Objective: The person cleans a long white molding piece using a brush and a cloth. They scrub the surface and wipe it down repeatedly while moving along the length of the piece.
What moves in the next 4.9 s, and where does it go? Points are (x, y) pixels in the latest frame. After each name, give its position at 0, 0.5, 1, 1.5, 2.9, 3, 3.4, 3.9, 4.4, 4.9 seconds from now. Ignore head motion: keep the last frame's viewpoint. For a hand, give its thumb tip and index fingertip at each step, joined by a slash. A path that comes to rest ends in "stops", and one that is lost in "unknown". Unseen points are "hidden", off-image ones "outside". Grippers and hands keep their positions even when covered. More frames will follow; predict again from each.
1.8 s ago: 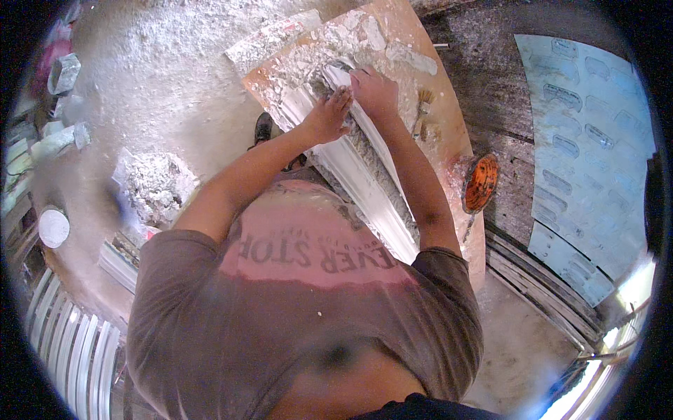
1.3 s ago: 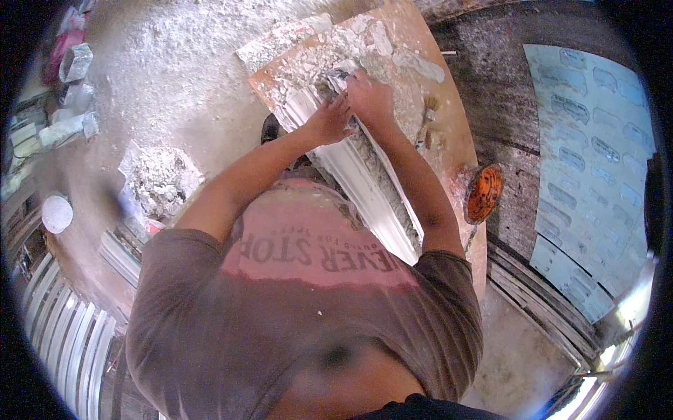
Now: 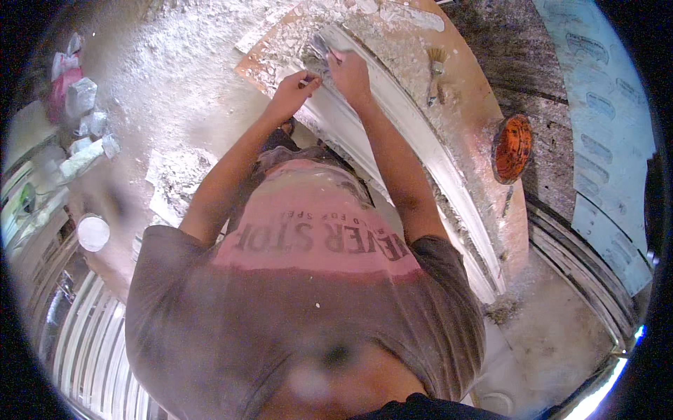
small dark-bristled paintbrush: (322, 47) (334, 65) (330, 32) (351, 58) (357, 74) (380, 97) (357, 73) (418, 142) (438, 172) (399, 130)
left hand: (321, 84)/(319, 83) (299, 73)/(300, 75) (308, 45)/(313, 40) (335, 50)/(332, 49) (340, 72)/(345, 64) (366, 96)/(373, 87) (345, 72)/(352, 63) (407, 140)/(413, 131) (429, 174)/(434, 165) (386, 129)/(394, 126)
right hand: (332, 58)/(335, 54) (355, 88)/(351, 76) (364, 88)/(373, 80) (367, 136)/(371, 132) (363, 164)/(365, 160) (368, 163)/(368, 158) (382, 160)/(384, 155) (388, 182)/(388, 176) (400, 200)/(400, 194) (395, 223)/(396, 217)

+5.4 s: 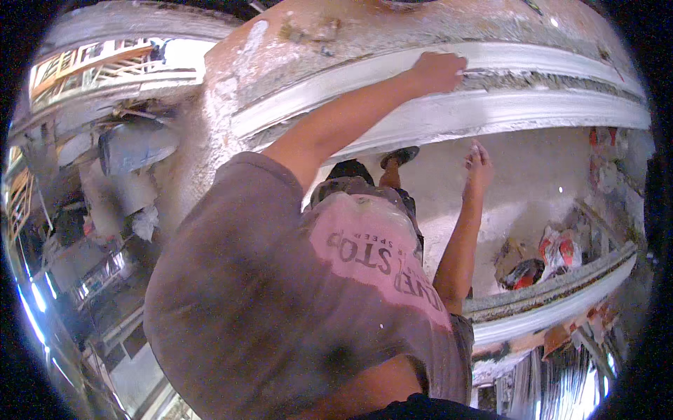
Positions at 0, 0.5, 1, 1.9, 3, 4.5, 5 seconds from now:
small dark-bristled paintbrush: (470, 73) (267, 94) (383, 47) (436, 37) (332, 107) (470, 74) (484, 66)
left hand: (459, 78)/(459, 71) (260, 105)/(259, 102) (376, 59)/(377, 49) (429, 48)/(422, 43) (317, 120)/(326, 108) (459, 76)/(460, 71) (478, 74)/(472, 66)
right hand: (474, 147)/(471, 141) (441, 166)/(440, 160) (433, 148)/(434, 141) (510, 147)/(507, 142) (489, 127)/(487, 124) (494, 123)/(492, 118) (539, 121)/(535, 117)

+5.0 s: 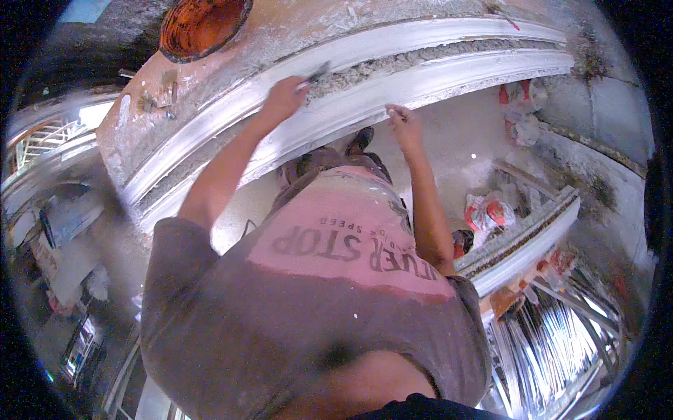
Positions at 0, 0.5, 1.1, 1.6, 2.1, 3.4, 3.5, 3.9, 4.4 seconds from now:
small dark-bristled paintbrush: (314, 76) (285, 88) (288, 95) (417, 48) (351, 60) (463, 45) (460, 45) (402, 51) (381, 65)
left hand: (307, 87)/(304, 80) (278, 99)/(275, 91) (273, 110)/(281, 97) (403, 54)/(402, 46) (345, 72)/(337, 66) (420, 65)/(415, 48) (376, 82)/(368, 71) (339, 119)/(327, 112) (331, 116)/(306, 112)
right hand: (390, 111)/(387, 107) (391, 81)/(386, 75) (425, 86)/(419, 83) (427, 86)/(421, 83) (442, 83)/(433, 80) (469, 53)/(462, 36) (478, 53)/(470, 41) (422, 47)/(409, 45) (396, 68)/(384, 62)

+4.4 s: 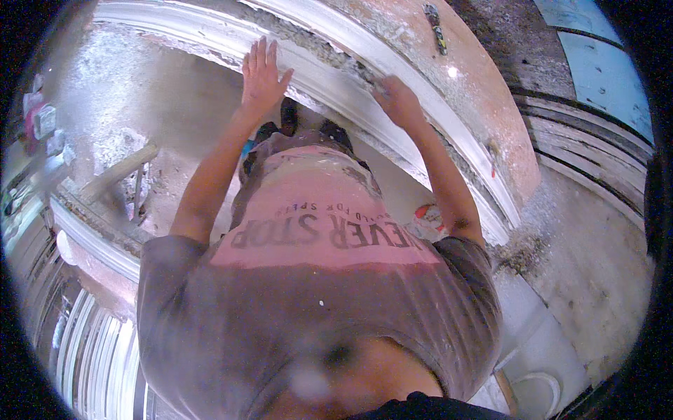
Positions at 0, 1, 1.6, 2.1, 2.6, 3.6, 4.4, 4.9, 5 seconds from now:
small dark-bristled paintbrush: (369, 80) (349, 81) (317, 63) (296, 41) (337, 83) (390, 115) (366, 93) (368, 99) (365, 94)
left hand: (290, 69)/(279, 45) (310, 81)/(277, 58) (313, 84)/(272, 63) (300, 77)/(263, 60) (275, 52)/(271, 46) (342, 104)/(321, 84) (290, 60)/(272, 50) (282, 58)/(278, 57) (281, 58)/(276, 57)
right hand: (375, 93)/(373, 81) (365, 94)/(364, 86) (335, 74)/(333, 65) (307, 52)/(311, 48) (343, 110)/(344, 102) (404, 128)/(404, 121) (384, 107)/(384, 102) stops

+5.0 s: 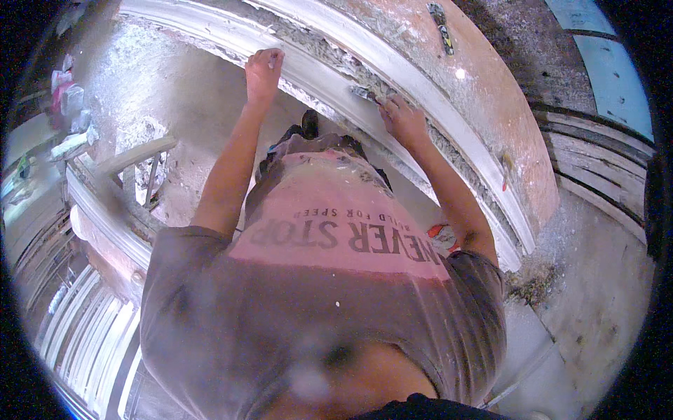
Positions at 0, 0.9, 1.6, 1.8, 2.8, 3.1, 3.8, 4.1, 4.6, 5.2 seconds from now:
small dark-bristled paintbrush: (366, 94) (362, 66) (384, 67) (388, 98) (464, 182) (456, 176) (496, 223) (493, 225) (515, 258) (518, 254)
left hand: (283, 56)/(279, 55) (295, 53)/(293, 42) (373, 86)/(375, 77) (383, 109)/(391, 96) (454, 179)/(457, 169) (455, 179)/(456, 170) (493, 219)/(493, 213) (491, 221)/(490, 217) (510, 255)/(511, 253) (501, 240)/(508, 234)
right hand: (384, 113)/(384, 105) (368, 81)/(381, 73) (372, 98)/(390, 86) (418, 145)/(433, 139) (435, 214)/(436, 210) (435, 241)/(435, 237) (451, 254)/(451, 250) (470, 269)/(468, 267) (493, 267)/(493, 263) (513, 265)/(517, 259)

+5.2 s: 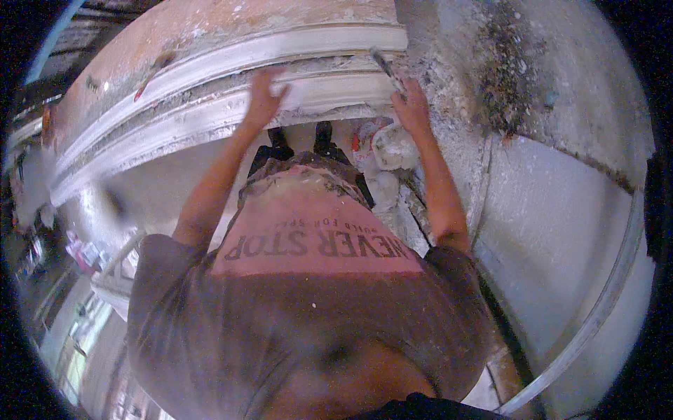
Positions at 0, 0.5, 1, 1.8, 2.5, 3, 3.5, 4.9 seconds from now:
small dark-bristled paintbrush: (386, 68) (328, 78) (315, 84) (240, 91) (175, 107) (211, 95) (135, 131) (171, 115)
left hand: (288, 88)/(282, 72) (215, 133)/(190, 132) (230, 129)/(204, 124) (227, 131)/(205, 124) (175, 132)/(159, 127) (163, 138)/(144, 138) (157, 148)/(145, 142) (137, 154)/(122, 153)
right hand: (397, 91)/(404, 76) (358, 83)/(342, 74) (323, 88)/(319, 78) (253, 95)/(256, 91) (185, 112)/(191, 101) (218, 103)/(223, 92) (142, 137)/(144, 130) (185, 113)/(176, 110)

